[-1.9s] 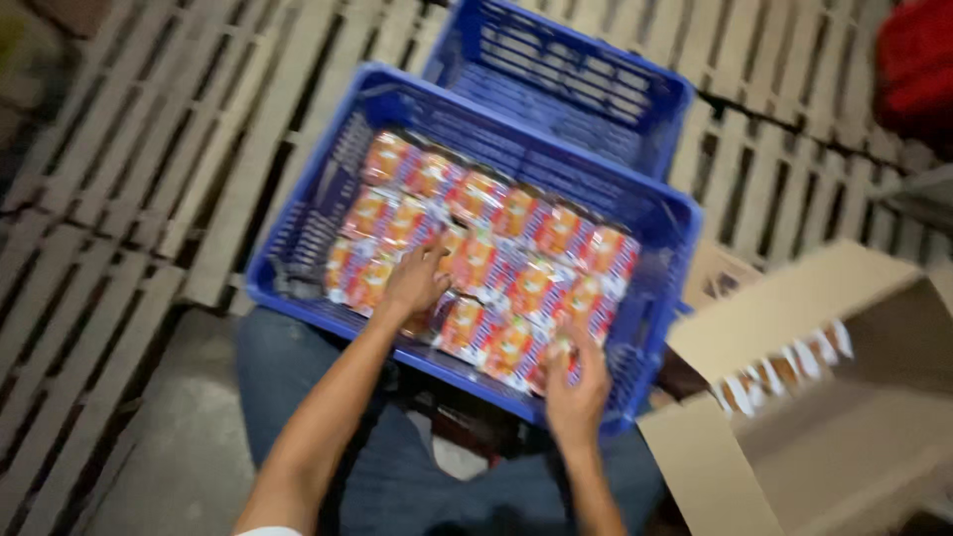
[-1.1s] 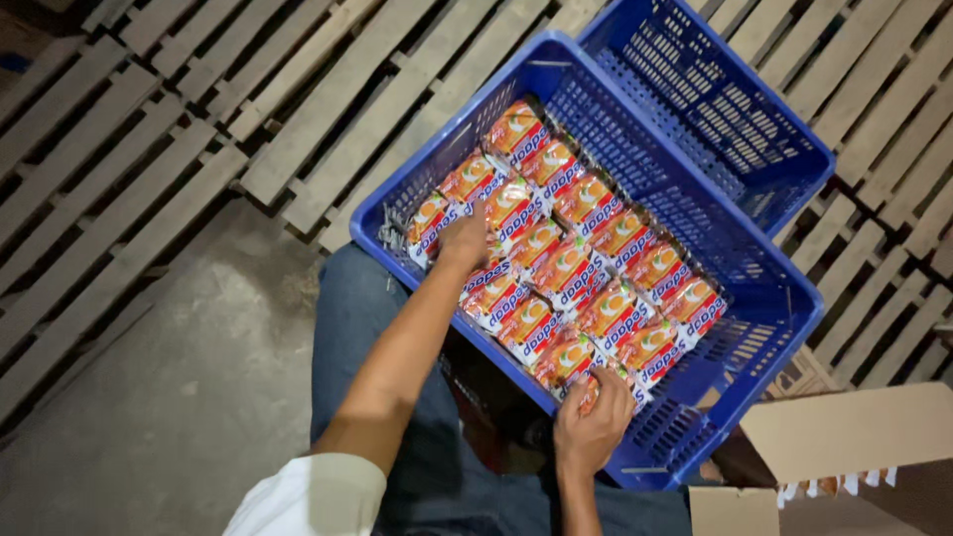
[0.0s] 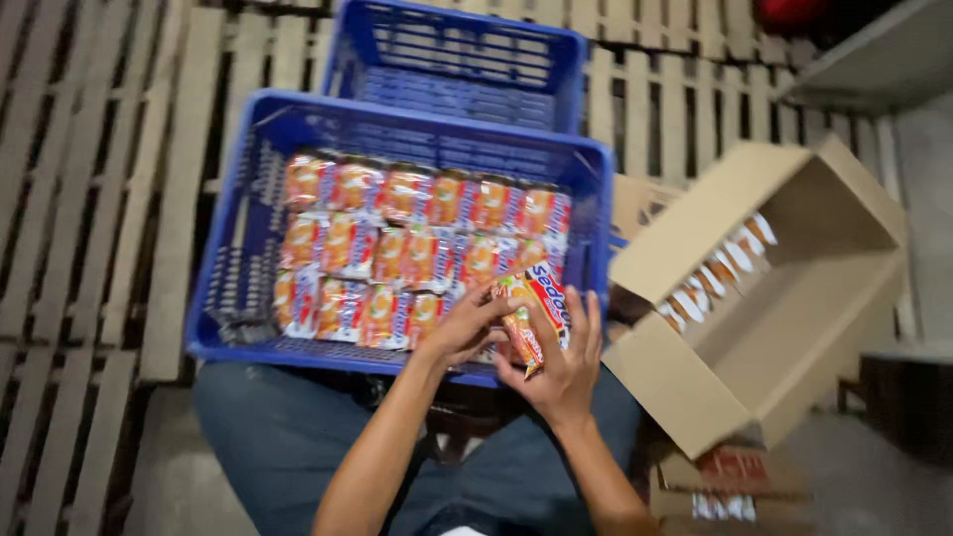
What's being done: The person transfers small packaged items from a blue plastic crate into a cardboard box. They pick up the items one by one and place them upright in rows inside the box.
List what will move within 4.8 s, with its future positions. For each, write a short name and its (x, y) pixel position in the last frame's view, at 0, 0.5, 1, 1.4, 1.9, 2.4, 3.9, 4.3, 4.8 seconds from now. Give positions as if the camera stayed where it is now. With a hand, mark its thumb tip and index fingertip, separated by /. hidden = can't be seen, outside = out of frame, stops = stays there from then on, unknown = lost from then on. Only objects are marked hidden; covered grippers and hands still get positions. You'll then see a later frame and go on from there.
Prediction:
orange Sedaap noodle packet: (536, 313) (739, 302) (805, 207) (790, 195) (778, 218) (769, 218) (784, 214) stops
left hand: (526, 301)/(527, 279) (650, 326)/(657, 291) (686, 375)/(708, 333) (689, 376)/(712, 334) (689, 377)/(711, 336) (690, 376)/(712, 336) (693, 379)/(708, 342) (690, 382)/(709, 347) (686, 390)/(706, 349)
right hand: (493, 353)/(529, 305) (763, 317)/(755, 312) (822, 201)/(830, 213) (770, 202)/(805, 185) (743, 238)/(769, 205) (701, 266)/(725, 242) (797, 265)/(741, 270) (784, 270)/(707, 258) (777, 268)/(702, 307)

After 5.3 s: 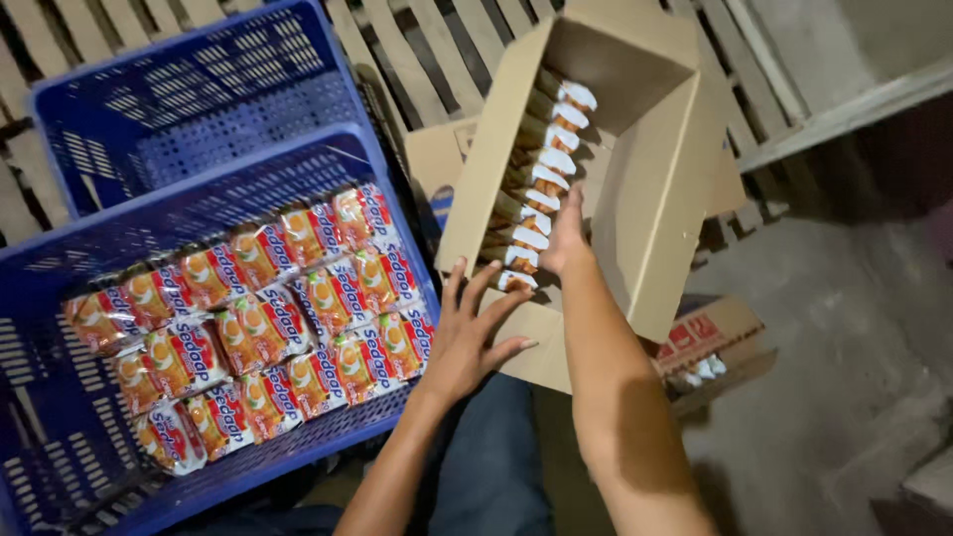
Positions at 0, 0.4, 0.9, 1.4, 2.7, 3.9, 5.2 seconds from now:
orange Sedaap noodle packet: (182, 354) (182, 354) (182, 354) (182, 354) (204, 337) (339, 356) (548, 287)
left hand: (530, 344)/(528, 296) (527, 342)/(526, 293) (475, 391)/(473, 338) (279, 416)/(286, 387) (218, 334)/(186, 332) (301, 330)/(322, 316) (418, 356)/(414, 332)
right hand: (580, 163)/(552, 183) (531, 173)/(560, 141) (537, 167)/(554, 139) (358, 380)/(352, 367) (374, 356)/(381, 353) (327, 417)/(311, 367) (549, 299)/(554, 308)

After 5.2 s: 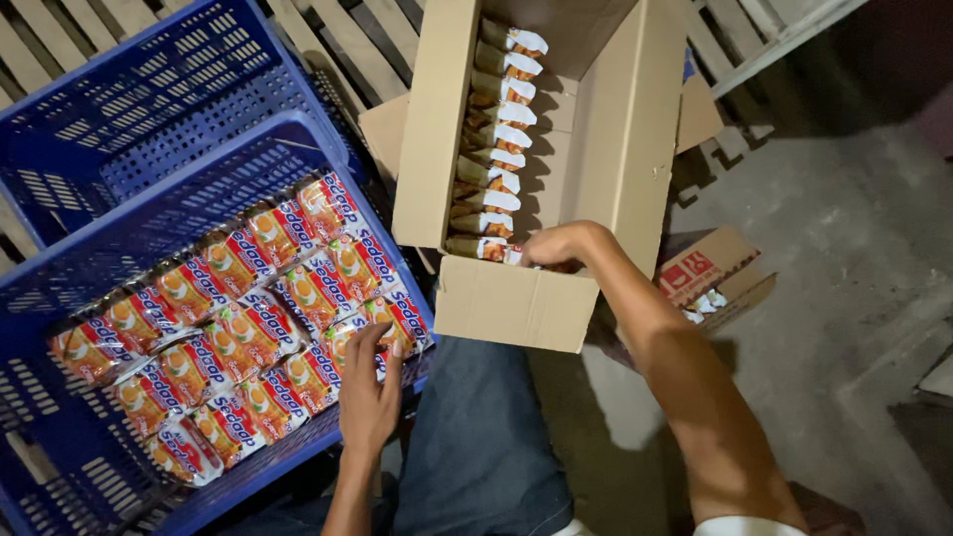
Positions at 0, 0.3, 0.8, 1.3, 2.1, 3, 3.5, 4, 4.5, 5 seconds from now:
orange Sedaap noodle packet: (253, 331) (253, 331) (253, 331) (253, 331) (253, 331) (253, 331) (257, 328) (223, 344) (267, 310) (397, 305)
left hand: (396, 346)/(391, 323) (402, 342)/(394, 322) (404, 344)/(394, 323) (404, 345)/(393, 324) (392, 348)/(388, 325) (230, 380)/(211, 347) (260, 314)/(224, 312) (205, 323)/(207, 320) (242, 304)/(243, 297) (377, 281)/(377, 266)
right hand: (523, 268)/(532, 276) (531, 263)/(523, 252) (544, 263)/(531, 252) (521, 261)/(528, 260) (533, 238)/(527, 244) (309, 384)/(322, 370) (329, 368)/(331, 367) (330, 365)/(333, 360) (311, 389)/(307, 332) (373, 360)/(367, 317)

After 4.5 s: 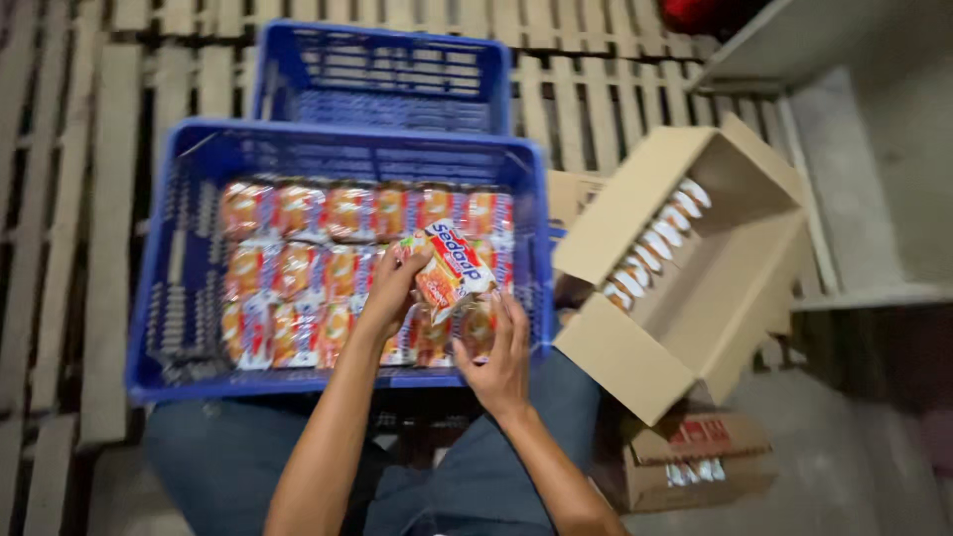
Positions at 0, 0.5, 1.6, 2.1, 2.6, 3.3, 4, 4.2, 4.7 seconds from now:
orange Sedaap noodle packet: (448, 266) (571, 317) (648, 333) (634, 337) (651, 339) (644, 340) (664, 329) stops
left hand: (431, 251)/(422, 247) (545, 293)/(537, 284) (604, 342)/(621, 307) (601, 343)/(618, 307) (601, 347)/(619, 312) (600, 345)/(619, 308) (515, 344)/(530, 307) (418, 332)/(419, 318) (410, 296)/(415, 276)
right hand: (455, 341)/(493, 297) (533, 345)/(555, 311) (631, 308)/(630, 316) (610, 317)/(619, 317) (612, 323)/(631, 317) (600, 327)/(622, 324) (590, 287)/(591, 282) (514, 339)/(503, 326) (479, 360)/(468, 346)

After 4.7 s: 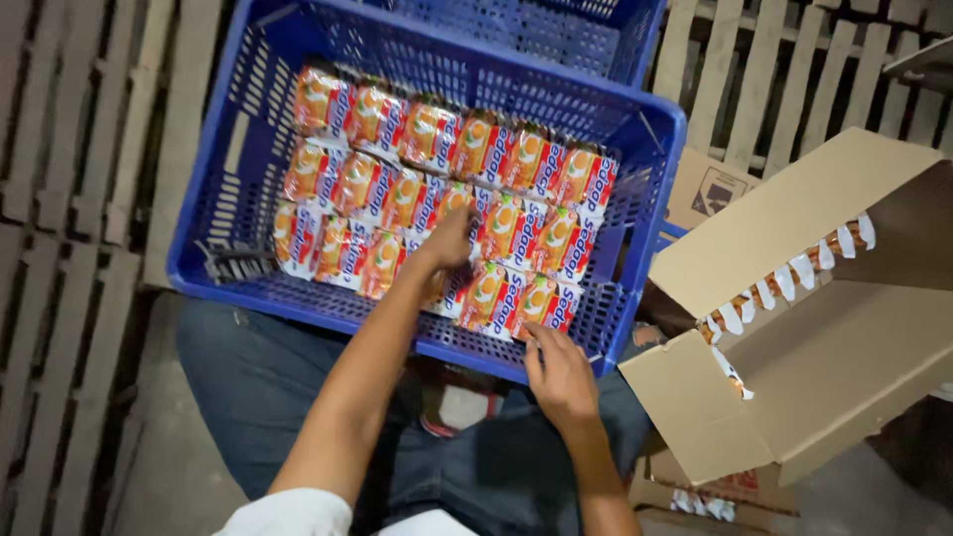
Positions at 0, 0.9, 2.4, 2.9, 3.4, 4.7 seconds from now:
orange Sedaap noodle packet: (509, 231) (494, 246) (759, 342) (738, 355) (727, 350) (769, 372)
left hand: (471, 242)/(482, 221) (509, 222)/(505, 206) (694, 376)/(733, 350) (696, 378)/(737, 353) (696, 379)/(736, 352) (707, 386)/(735, 358)
right hand: (529, 346)/(521, 326) (527, 327)/(527, 310) (760, 333)/(760, 342) (739, 321)/(732, 337) (743, 318)/(735, 330) (799, 312)/(746, 349)

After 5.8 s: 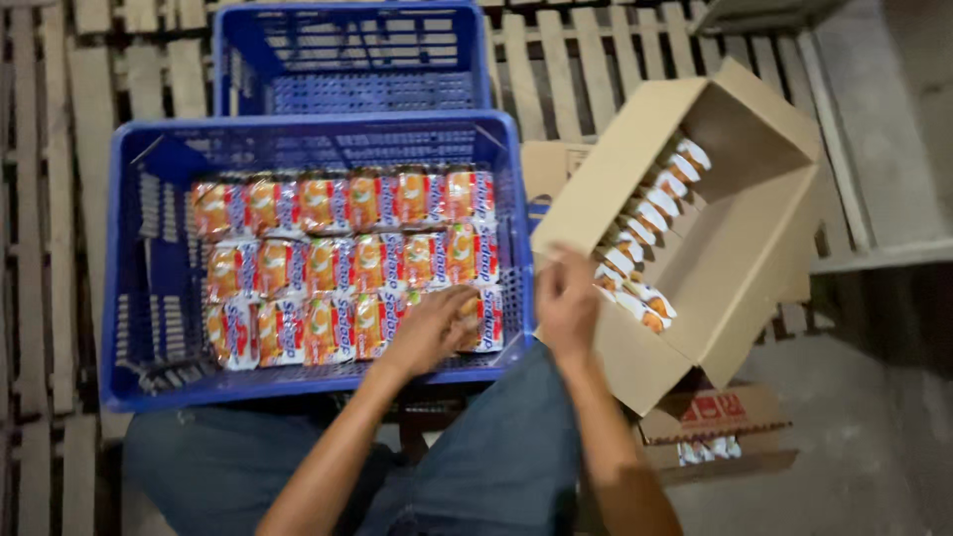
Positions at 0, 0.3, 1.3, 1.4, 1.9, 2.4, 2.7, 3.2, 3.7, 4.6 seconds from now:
orange Sedaap noodle packet: (428, 321) (428, 321) (423, 320) (420, 320) (424, 282) (457, 310) (508, 308) (697, 257) (658, 260) (670, 268)
left hand: (469, 329)/(479, 293) (392, 310)/(393, 287) (438, 310)/(415, 295) (436, 313)/(416, 295) (402, 250)/(391, 238) (459, 266)/(448, 254) (436, 252)/(479, 279) (483, 319)/(486, 315) (466, 309)/(468, 308) (459, 300)/(464, 301)
right hand: (555, 262)/(550, 252) (444, 332)/(441, 323) (468, 305)/(466, 300) (466, 307)/(466, 300) (433, 324)/(461, 291) (445, 342)/(451, 293) (499, 326)/(505, 285) (680, 243)/(694, 262) (632, 245)/(648, 260) (642, 229)/(660, 243)

